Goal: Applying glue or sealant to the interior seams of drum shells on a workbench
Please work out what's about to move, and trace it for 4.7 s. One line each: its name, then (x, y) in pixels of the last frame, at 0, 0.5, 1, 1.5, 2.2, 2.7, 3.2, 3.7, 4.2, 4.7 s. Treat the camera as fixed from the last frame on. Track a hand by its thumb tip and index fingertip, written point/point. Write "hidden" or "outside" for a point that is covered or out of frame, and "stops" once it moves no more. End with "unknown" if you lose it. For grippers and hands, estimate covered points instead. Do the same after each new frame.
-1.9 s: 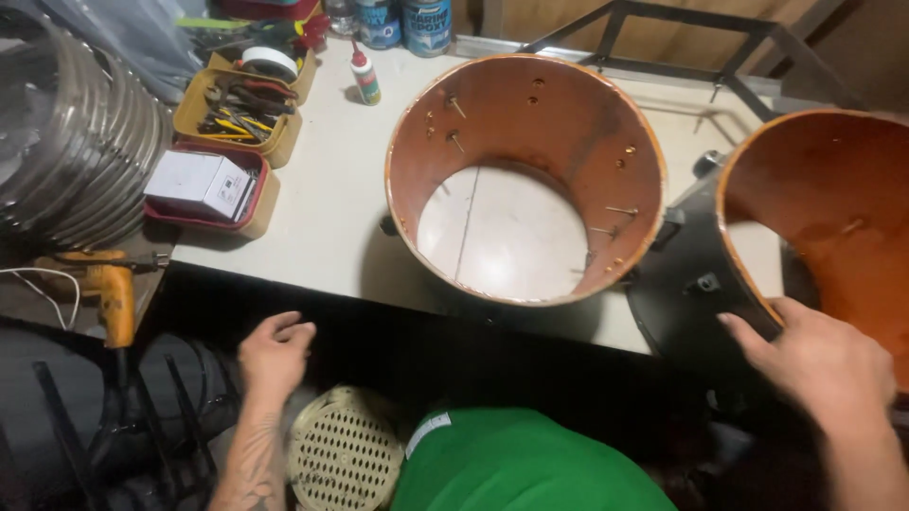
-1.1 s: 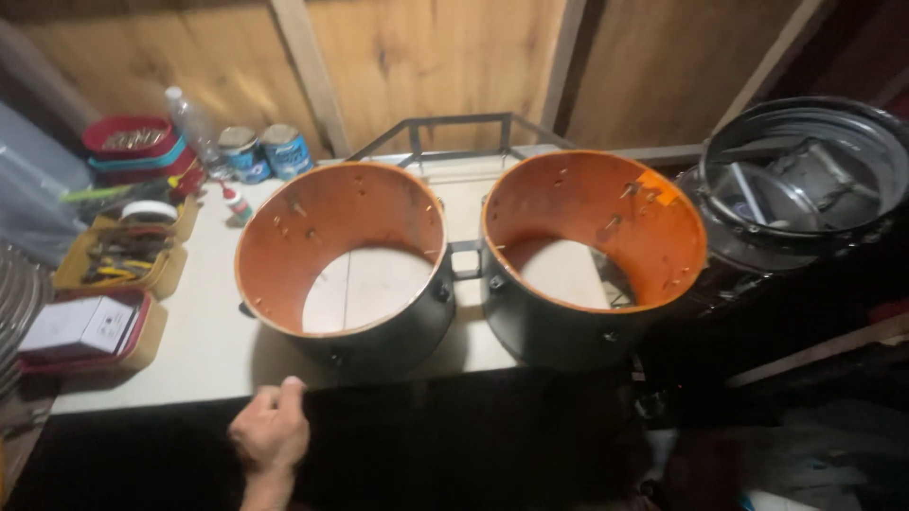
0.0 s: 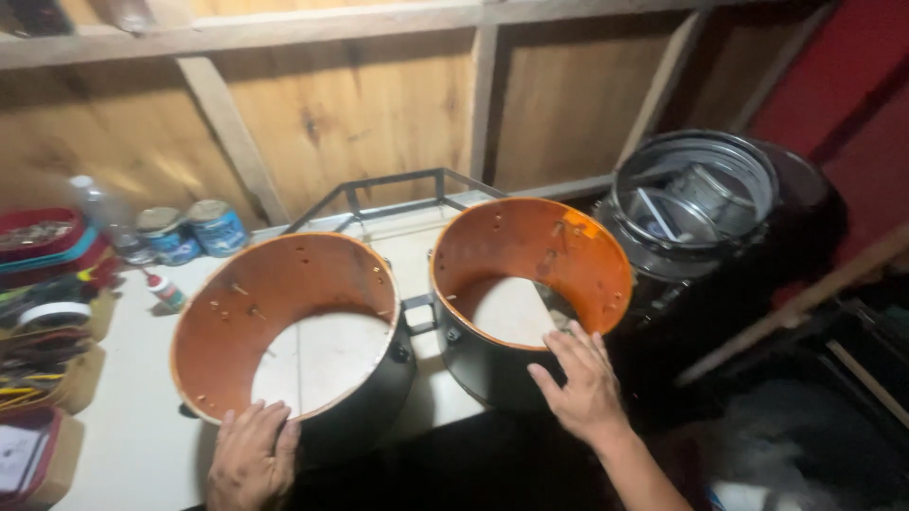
pair of black and orange drum shells joined on a metal frame: (418, 312) (420, 314) (420, 318) (419, 319) (385, 300) stops
left hand: (292, 427)/(288, 409) (299, 430)/(291, 413) (300, 432)/(291, 415) (300, 432)/(291, 429) (262, 393)/(256, 393) (268, 399)/(257, 397) (268, 395)/(257, 394) (279, 417)/(256, 391) (290, 445)/(257, 394) (294, 448)/(252, 396)
right hand: (534, 369)/(545, 337) (537, 380)/(547, 342) (542, 385)/(548, 347) (539, 391)/(548, 346) (503, 374)/(499, 314) (507, 384)/(502, 318) (507, 380)/(501, 315) (506, 380)/(502, 318) stops

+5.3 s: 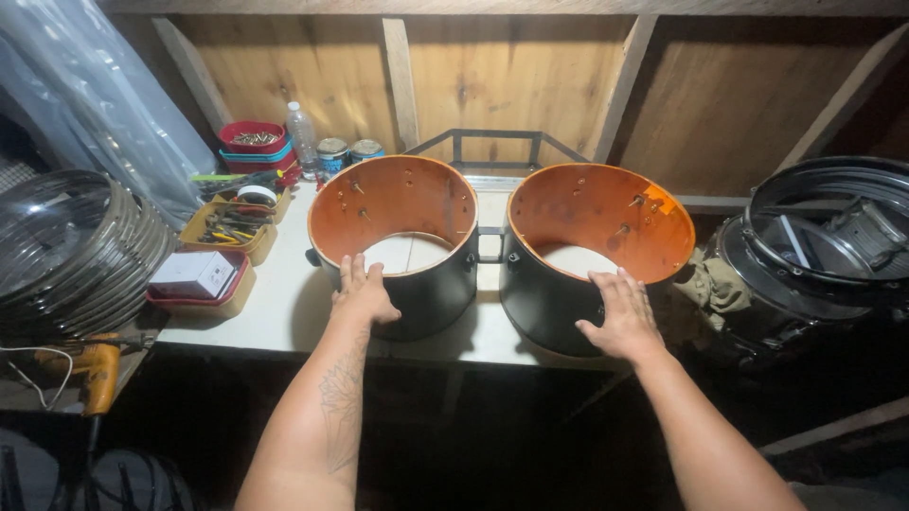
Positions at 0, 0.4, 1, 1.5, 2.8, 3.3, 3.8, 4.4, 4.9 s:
left hand: (401, 316)/(377, 267) (400, 314)/(377, 267) (400, 313)/(377, 266) (401, 315)/(377, 267) (389, 272)/(374, 255) unknown
right hand: (578, 325)/(590, 274) (578, 324)/(590, 272) (578, 324)/(589, 271) (571, 298)/(590, 272) (616, 230)/(631, 203) (624, 235)/(637, 208) (616, 227)/(634, 209) (612, 275)/(620, 261) (606, 223)/(606, 220)

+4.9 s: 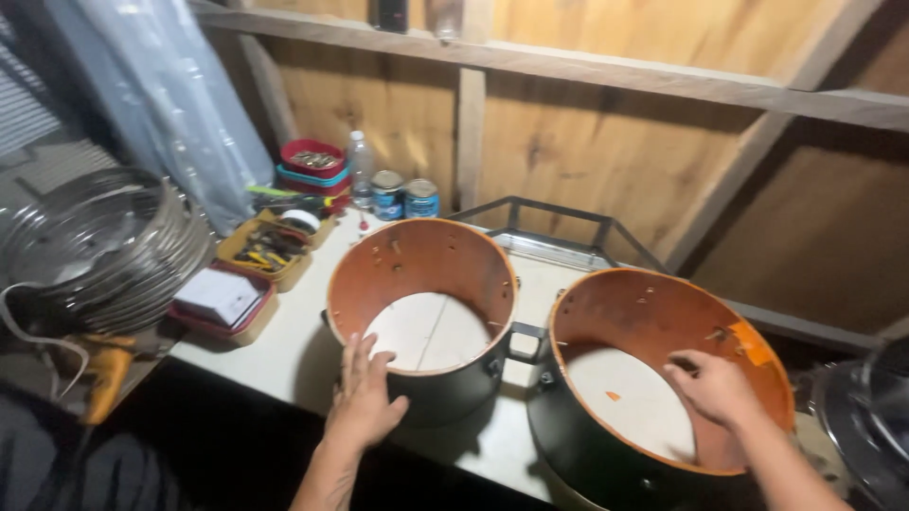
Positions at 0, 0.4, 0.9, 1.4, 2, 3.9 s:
pair of black and orange drum shells joined on a metal frame: (527, 342) (527, 342) (527, 342) (527, 342) (531, 338) (580, 433)
left hand: (403, 403)/(393, 362) (402, 406)/(392, 359) (396, 420)/(390, 350) (401, 383)/(386, 342) (399, 300)/(362, 303) outside
right hand: (667, 369)/(669, 361) (613, 349)/(645, 382) (606, 380)/(607, 375) (673, 435)/(678, 477) (416, 385)/(410, 366) unknown

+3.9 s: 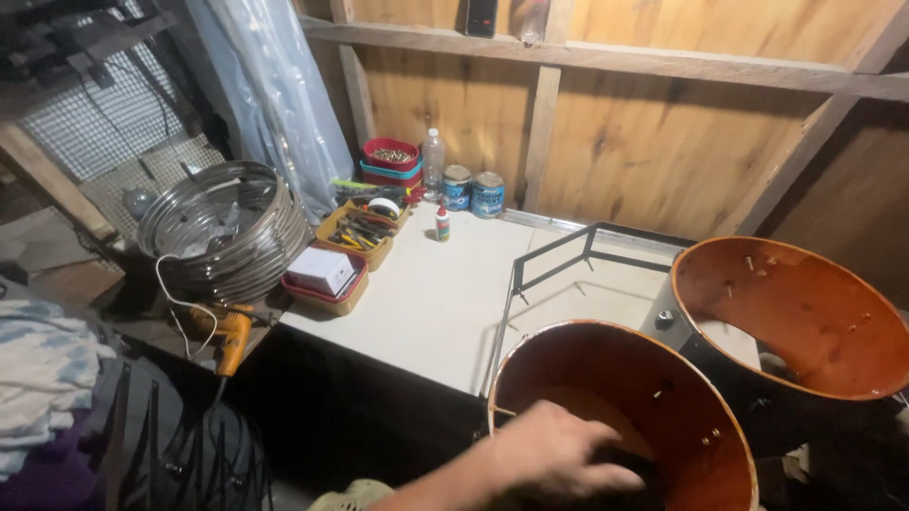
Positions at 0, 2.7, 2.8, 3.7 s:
pair of black and orange drum shells joined on a metal frame: (689, 362) (686, 362) (687, 360) (693, 343)
left hand: (633, 483)/(639, 452) (545, 457)/(542, 451) (551, 467)/(549, 458) (537, 490)/(559, 439)

